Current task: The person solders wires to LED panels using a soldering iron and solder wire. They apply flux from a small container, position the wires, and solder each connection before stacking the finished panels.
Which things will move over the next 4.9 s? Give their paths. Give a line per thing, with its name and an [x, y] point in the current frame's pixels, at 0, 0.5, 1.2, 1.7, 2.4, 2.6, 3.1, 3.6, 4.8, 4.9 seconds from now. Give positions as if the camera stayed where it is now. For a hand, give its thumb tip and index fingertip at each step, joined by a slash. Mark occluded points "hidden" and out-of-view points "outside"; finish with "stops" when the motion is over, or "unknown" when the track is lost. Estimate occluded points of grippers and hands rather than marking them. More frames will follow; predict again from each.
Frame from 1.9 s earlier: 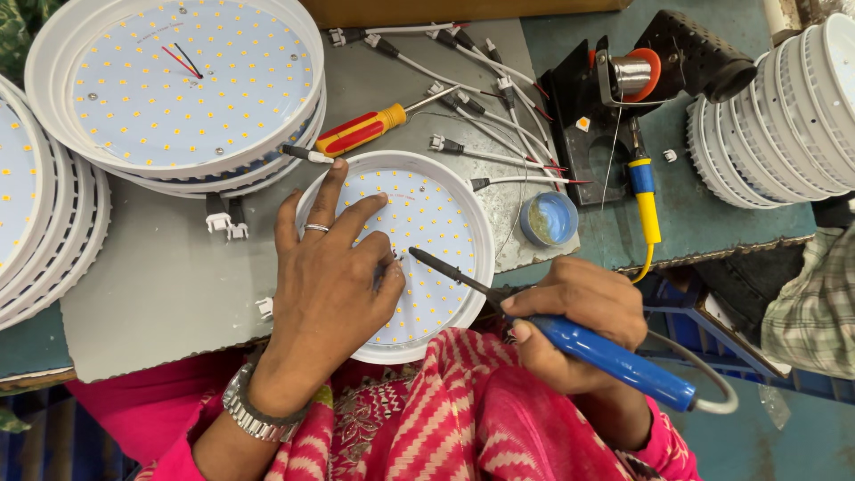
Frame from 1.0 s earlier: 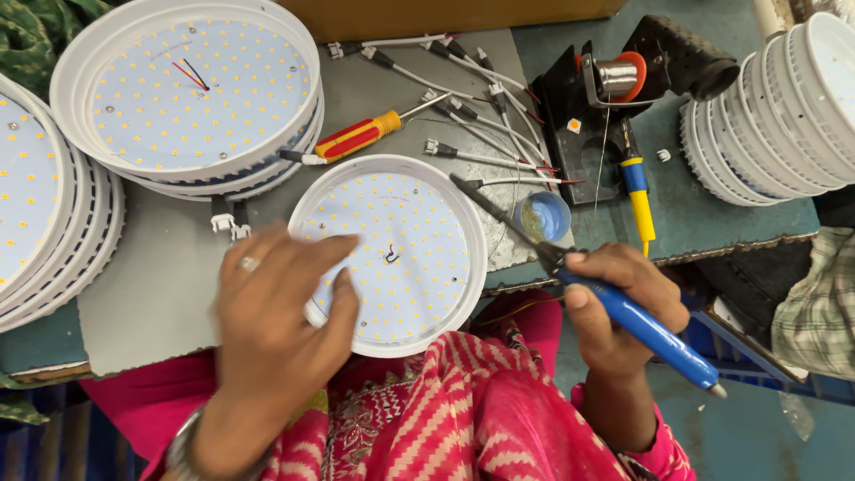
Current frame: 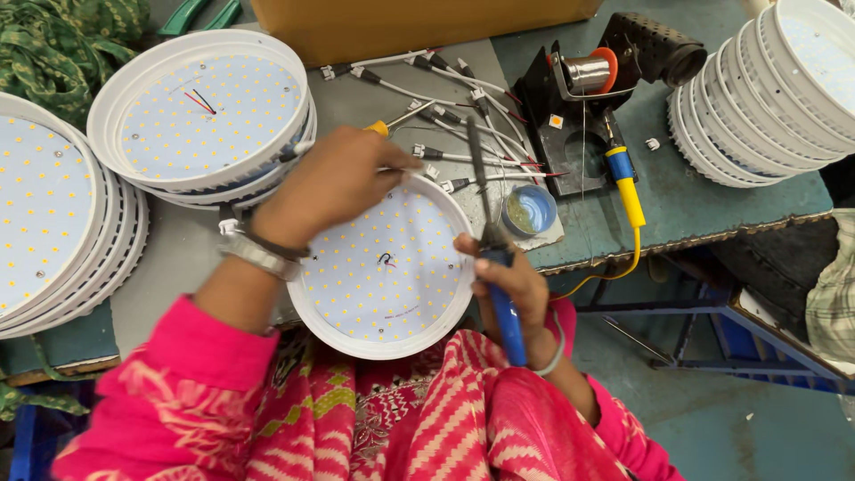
blue soldering iron: [497, 265] [491, 275] [475, 271] [592, 232] [566, 243] [506, 246] [481, 247] [477, 250] [618, 206] [619, 206]
round white LED panel: [382, 263] [387, 272] [380, 259] [384, 268] [389, 268] [393, 268] [399, 267] [395, 264] stops
small blue flux container: [529, 211] [529, 211] [529, 211] [529, 211] [493, 265] [455, 265] [439, 266] [434, 267] [541, 212] [542, 213]
left hand: [414, 170]/[420, 156] [392, 285]/[390, 261] [384, 276]/[392, 267] [391, 287]/[383, 278] [395, 281]/[393, 278] [398, 280]/[393, 277] [401, 279]/[391, 273] [397, 276]/[388, 270] [385, 273]/[374, 275] [381, 271]/[372, 275]
right hand: [473, 270]/[485, 260] [459, 307]/[477, 293] [440, 315]/[461, 299] [519, 255]/[578, 229] [474, 295]/[541, 260] [442, 298]/[485, 264] [437, 296]/[460, 267] [434, 300]/[454, 271] [524, 242]/[595, 214] [525, 242]/[595, 214]

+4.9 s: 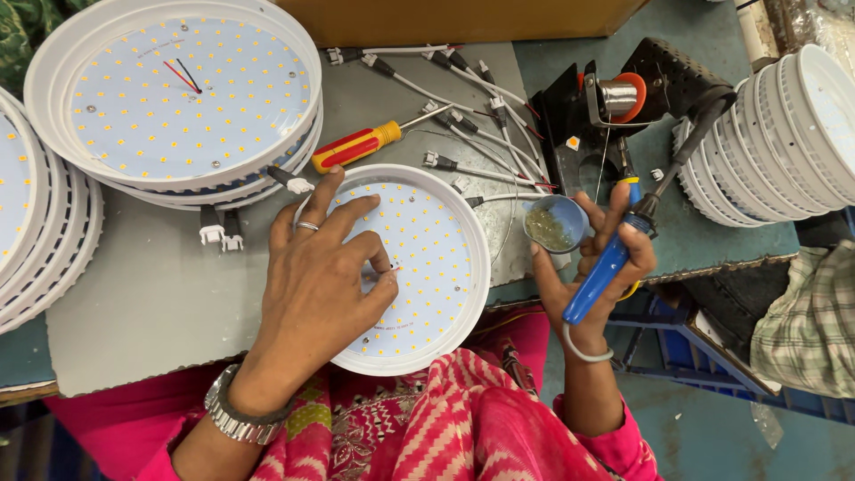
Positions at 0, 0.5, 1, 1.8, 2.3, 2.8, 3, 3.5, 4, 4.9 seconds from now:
blue soldering iron: [633, 224] [548, 313] [505, 345] [566, 335] [542, 347] [552, 347] [542, 350] [544, 344] [539, 346] [652, 343]
small blue flux container: [554, 224] [553, 250] stops
left hand: [381, 273]/[370, 276] [383, 276]/[370, 274] [379, 282]/[366, 277] [380, 281]/[369, 280] [381, 283]/[372, 281] [382, 283]/[372, 281] [383, 283]/[373, 278] [384, 283]/[374, 278] [387, 284]/[375, 277] [354, 350]/[354, 318]
right hand: [528, 250]/[611, 232] [477, 340]/[536, 318] [454, 372]/[489, 357] [538, 320]/[549, 302] [510, 328]/[524, 317] [513, 327]/[529, 315] [504, 329]/[522, 317] [515, 322]/[533, 311] [513, 326]/[528, 314] [617, 319]/[621, 305]

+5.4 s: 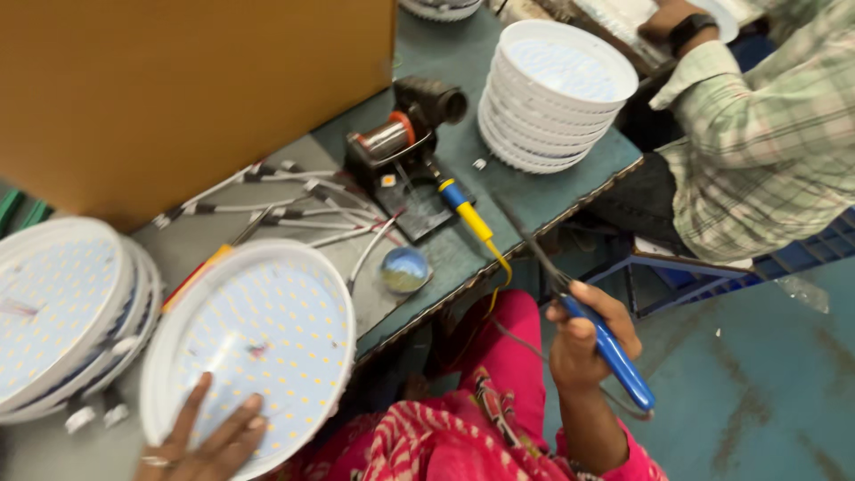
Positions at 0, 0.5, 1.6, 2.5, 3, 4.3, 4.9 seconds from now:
blue soldering iron: [574, 307] [628, 306] [565, 217] [469, 141] stops
round white LED panel: [248, 361] outside hidden hidden hidden hidden hidden
round white LED panel: [27, 310] [27, 310] hidden [67, 300] [227, 343] [276, 370] [272, 371]
left hand: [265, 425]/[262, 377] outside [495, 48]/outside [159, 338]/[120, 315] [251, 474]/[252, 456] [235, 351]/[232, 356] [263, 375]/[254, 368]
right hand: [581, 330]/[583, 287] [614, 334]/[617, 314] [523, 229]/[524, 213] [484, 236]/[486, 217] [410, 343]/[404, 257] [357, 399]/[323, 368] [353, 396]/[320, 367]

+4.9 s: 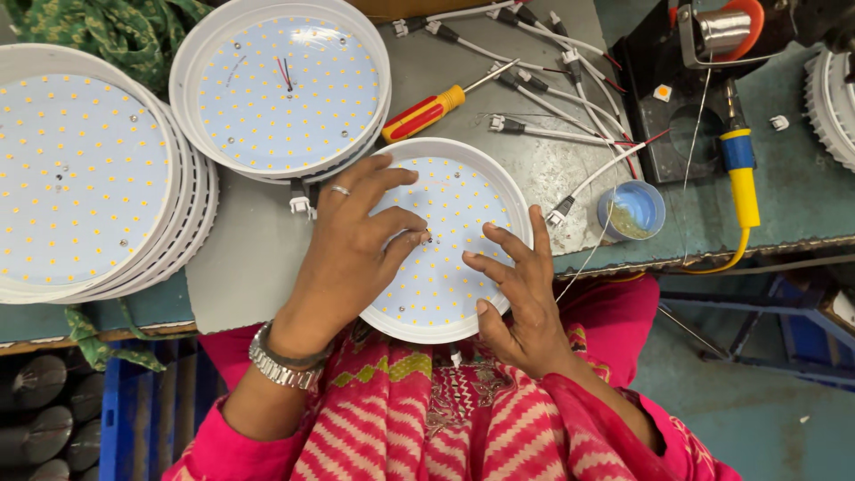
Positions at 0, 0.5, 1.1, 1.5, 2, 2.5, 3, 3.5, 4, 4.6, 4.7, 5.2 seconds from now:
round white LED panel: [432, 240] [428, 245] [431, 245] [429, 246] [431, 244] [419, 247] [407, 254] [402, 252] [397, 255] [415, 249] [418, 248] [423, 247]
small blue flux container: [631, 211] [631, 211] [631, 211] [631, 211] [631, 211] [631, 211] [631, 211] [631, 211] [631, 211] [631, 211] [631, 211] [535, 246]
thin strand of solder wire: [603, 232] [603, 232] [603, 232] [603, 232] [603, 232] [603, 232] [603, 232] [578, 221] [572, 167] stops
left hand: [422, 239]/[418, 229] [395, 231]/[397, 224] [422, 248]/[426, 236] [437, 266]/[430, 266] [411, 257]/[418, 238] [430, 267]/[432, 261] [424, 271]/[423, 262] [419, 264]/[407, 257] [416, 274]/[401, 264] [414, 266]/[419, 257] [420, 262]/[422, 257] [432, 256]/[424, 255]
right hand: [484, 300]/[470, 258] [483, 306]/[467, 262] [487, 304]/[470, 261] [487, 304]/[470, 261] [486, 303]/[468, 260] [473, 312]/[469, 269] [637, 292]/[672, 262] [545, 231]/[553, 194] [530, 280]/[545, 220] [593, 244]/[698, 165] [594, 242]/[693, 165] [511, 282]/[575, 201]

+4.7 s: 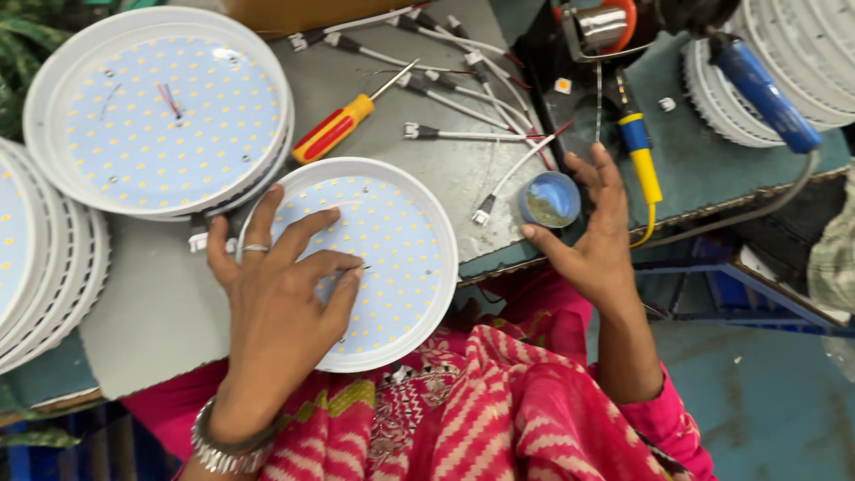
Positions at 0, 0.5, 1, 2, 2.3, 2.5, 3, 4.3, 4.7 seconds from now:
blue soldering iron: [748, 73] [748, 73] [748, 73] [748, 73] [748, 73] [748, 73] [748, 73] [745, 78] [784, 206]
small blue flux container: [549, 200] [463, 246] [399, 254] [392, 262] [394, 257] [442, 235] [555, 220] [525, 200] [525, 200]
left hand: [353, 278]/[355, 271] [364, 269]/[357, 270] [365, 272]/[360, 272] [365, 275]/[359, 271] [364, 273]/[357, 272] [364, 272]/[356, 272] [358, 273]/[347, 277] [345, 278]/[334, 276] [354, 271]/[346, 271]
right hand: [526, 232]/[600, 149] [448, 284]/[492, 198] [416, 280]/[407, 213] [413, 290]/[397, 227] [414, 285]/[399, 219] [451, 276]/[461, 205] [535, 249]/[622, 192] [736, 64]/[746, 42] [829, 212]/[778, 210]

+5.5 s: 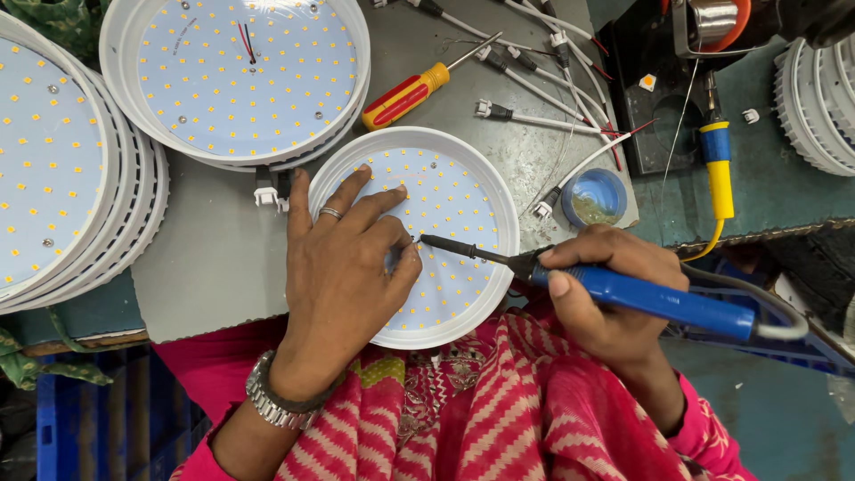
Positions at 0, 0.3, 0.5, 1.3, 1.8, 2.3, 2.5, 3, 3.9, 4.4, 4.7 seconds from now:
blue soldering iron: [594, 285] [577, 309] [586, 307] [581, 302] [610, 296] [774, 258] [767, 262] [699, 298] [559, 251] [566, 259] [666, 281]
round white LED panel: [413, 238] [413, 239] [413, 238] [413, 238] [415, 237] [403, 235] [405, 225] [428, 211] [437, 217] stops
left hand: [408, 246]/[400, 248] [409, 246]/[399, 248] [411, 246]/[399, 249] [408, 247]/[398, 252] [408, 247]/[398, 252] [347, 364]/[348, 299] [387, 357]/[363, 320] [401, 118]/[405, 90] [432, 249]/[453, 216] [442, 238]/[448, 223] [446, 234]/[440, 227]
right hand: [551, 272]/[554, 252] [533, 298]/[538, 282] [545, 294]/[550, 277] [546, 292]/[556, 276] [581, 283]/[589, 264] [775, 306]/[811, 241] [754, 305]/[777, 245] [624, 313]/[645, 275] [480, 273]/[521, 248] [482, 278]/[535, 260] [519, 280]/[610, 274]

